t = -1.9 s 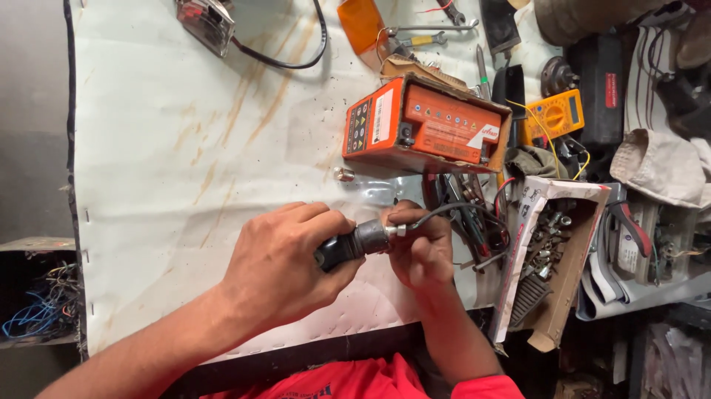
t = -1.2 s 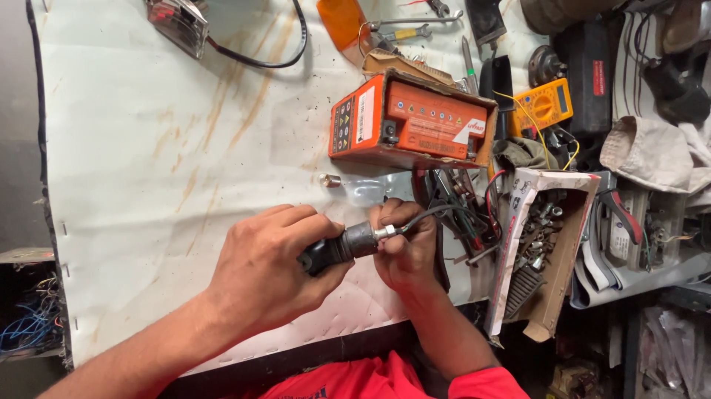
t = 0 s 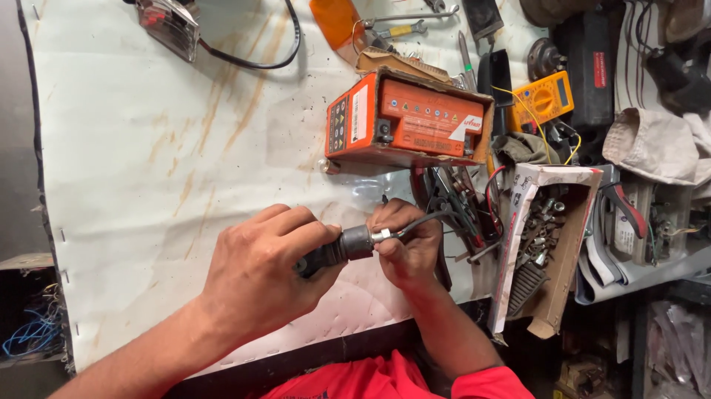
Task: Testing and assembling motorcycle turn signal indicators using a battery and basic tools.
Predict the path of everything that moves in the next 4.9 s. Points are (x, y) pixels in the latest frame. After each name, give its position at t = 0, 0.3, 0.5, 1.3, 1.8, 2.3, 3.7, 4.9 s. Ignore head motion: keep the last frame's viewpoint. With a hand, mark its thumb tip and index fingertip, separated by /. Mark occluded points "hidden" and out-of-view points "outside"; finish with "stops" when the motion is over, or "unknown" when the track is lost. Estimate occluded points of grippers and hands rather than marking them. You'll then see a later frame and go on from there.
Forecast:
black turn signal indicator with cable: (322, 255) (323, 256) (321, 256) (324, 254) (329, 260) (332, 262) (328, 270) (336, 269)
small silver hex nut: (386, 234) (390, 238) (389, 234) (391, 233) (393, 238) (398, 239) (400, 257) (401, 254)
left hand: (334, 260)/(333, 238) (335, 259)/(332, 239) (334, 258)/(331, 239) (336, 256)/(334, 235) (339, 259)/(336, 239) (342, 259)/(339, 241) (347, 283)/(341, 251) (343, 272)/(339, 248)
right hand: (385, 247)/(385, 232) (396, 251)/(385, 229) (392, 262)/(382, 243) (393, 254)/(391, 238) (400, 253)/(396, 233) (402, 259)/(394, 243) (407, 272)/(401, 249) (403, 279)/(401, 249)

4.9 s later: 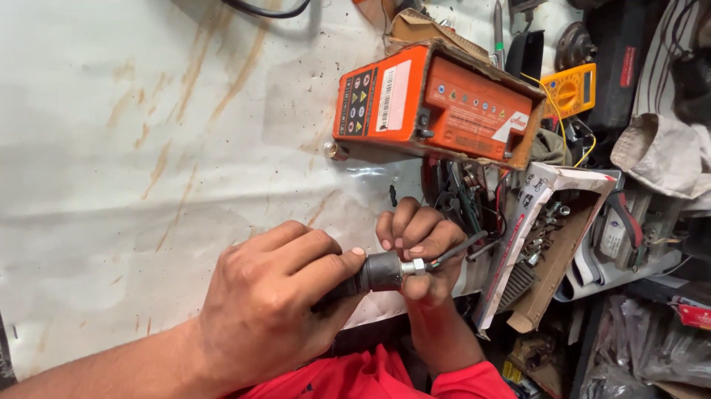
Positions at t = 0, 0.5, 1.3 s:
black turn signal indicator with cable: (350, 283) (363, 274) (367, 274)
left hand: (356, 284)/(357, 259) (353, 270)/(355, 254) (351, 269)/(356, 255)

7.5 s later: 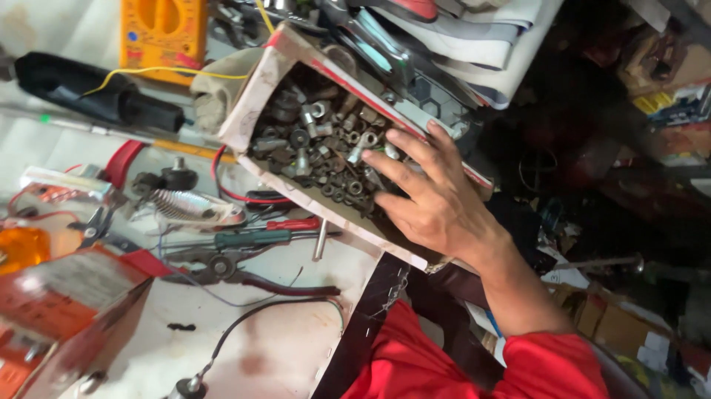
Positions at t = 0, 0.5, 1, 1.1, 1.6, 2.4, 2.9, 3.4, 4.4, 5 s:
black turn signal indicator with cable: (184, 391) (184, 391) (184, 391) (184, 391) outside outside outside (208, 396) (296, 313) (308, 295)
small silver hex nut: hidden (401, 304) (376, 339) (370, 344) (356, 359) (322, 369) (300, 377) (276, 384) hidden (269, 372)
right hand: (383, 204)/(386, 202) (407, 304)/(401, 282) (383, 344)/(378, 330) (378, 351)/(372, 336) (358, 369)/(352, 347) (323, 369)/(324, 360) (304, 390)/(316, 371) (277, 395)/(289, 384) outside/(451, 387) (310, 389)/(282, 337)

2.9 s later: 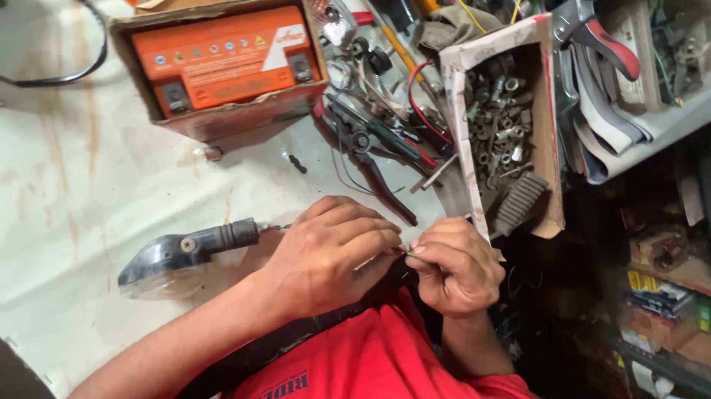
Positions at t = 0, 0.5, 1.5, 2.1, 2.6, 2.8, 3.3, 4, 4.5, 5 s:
black turn signal indicator with cable: (187, 255) (203, 254) (342, 230) (336, 232) (308, 247) (302, 245) (302, 240) (303, 243) (298, 237) (299, 235)
small silver hex nut: (389, 246) (373, 236) hidden (345, 237) (337, 242) (332, 239) (333, 237) (335, 239) (334, 226) (336, 224)
left hand: (390, 260)/(393, 243) (379, 255)/(385, 232) (319, 259)/(330, 242) (271, 259)/(256, 243) (256, 270)/(249, 249) (245, 267)/(241, 245) (249, 261)/(240, 231) (253, 262)/(240, 228) (247, 249)/(236, 216) (249, 251)/(236, 214)
right hand: (406, 248)/(423, 241) (398, 232)/(411, 230) (588, 268)/(616, 254) (387, 263)/(387, 211) (329, 256)/(335, 227) (329, 255)/(334, 227) (327, 248)/(337, 222) (324, 248)/(340, 228) (342, 245)/(341, 228) (318, 234)/(336, 209)

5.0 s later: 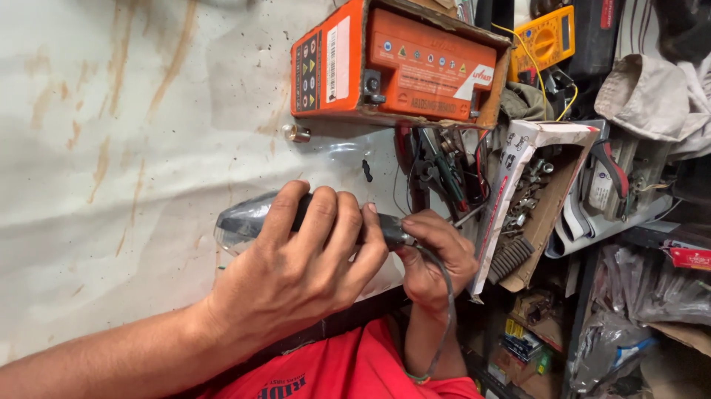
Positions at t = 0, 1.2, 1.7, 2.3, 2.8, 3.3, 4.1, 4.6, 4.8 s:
black turn signal indicator with cable: (304, 222) (315, 204) (290, 189) (290, 180) (306, 177) (325, 184) (329, 188) (320, 181) (318, 178)
small silver hex nut: (409, 238) (395, 218) (392, 206) (388, 190) (395, 199) (402, 210) (401, 203) (400, 198) (400, 196)
left hand: (351, 246)/(356, 205) (350, 224)/(358, 184) (335, 203)/(341, 161) (332, 194)/(338, 154) (342, 192)/(354, 157) (361, 193)/(362, 167) (358, 195)/(374, 170) (356, 180)/(365, 157) (347, 181)/(363, 154)
right hand: (393, 243)/(406, 222) (421, 208)/(385, 219) (395, 185)/(382, 193) (376, 194)/(386, 176) (398, 185)/(366, 176) (397, 212)/(396, 206) (404, 208)/(386, 198) (396, 207)/(397, 192) (391, 198)/(407, 182)

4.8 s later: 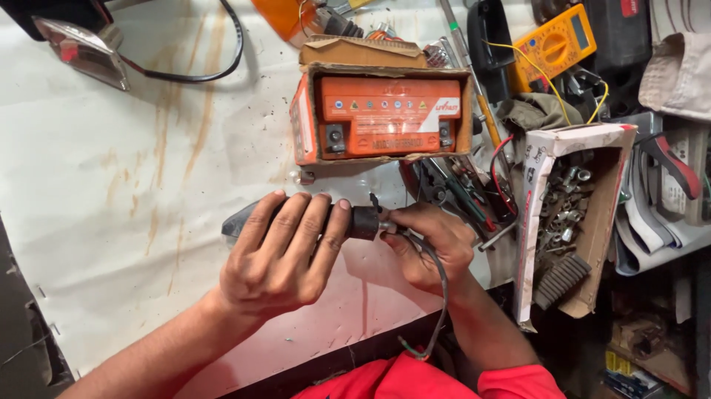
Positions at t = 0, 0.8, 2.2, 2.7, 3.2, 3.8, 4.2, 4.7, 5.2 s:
black turn signal indicator with cable: (297, 223) (304, 227) (301, 225) (303, 221) (331, 217) (340, 240) (287, 198) (288, 223) (268, 232)
small silver hex nut: (391, 227) hidden hidden hidden (382, 218) (379, 249) hidden hidden hidden
left hand: (324, 222)/(336, 196) (334, 227)/(345, 204) (337, 225)/(334, 201) (328, 222)/(338, 196) (336, 220)/(331, 193) (340, 236)/(339, 214) (289, 205)/(286, 171) (294, 232)/(290, 201) (266, 243)/(253, 229)
right hand: (382, 230)/(395, 212) (388, 224)/(373, 224) (378, 233)/(378, 222) (402, 217)/(387, 223) (376, 229)/(384, 209) (378, 256)/(385, 241) (577, 348)/(597, 347) (507, 244)/(520, 230) (541, 218)/(554, 207)

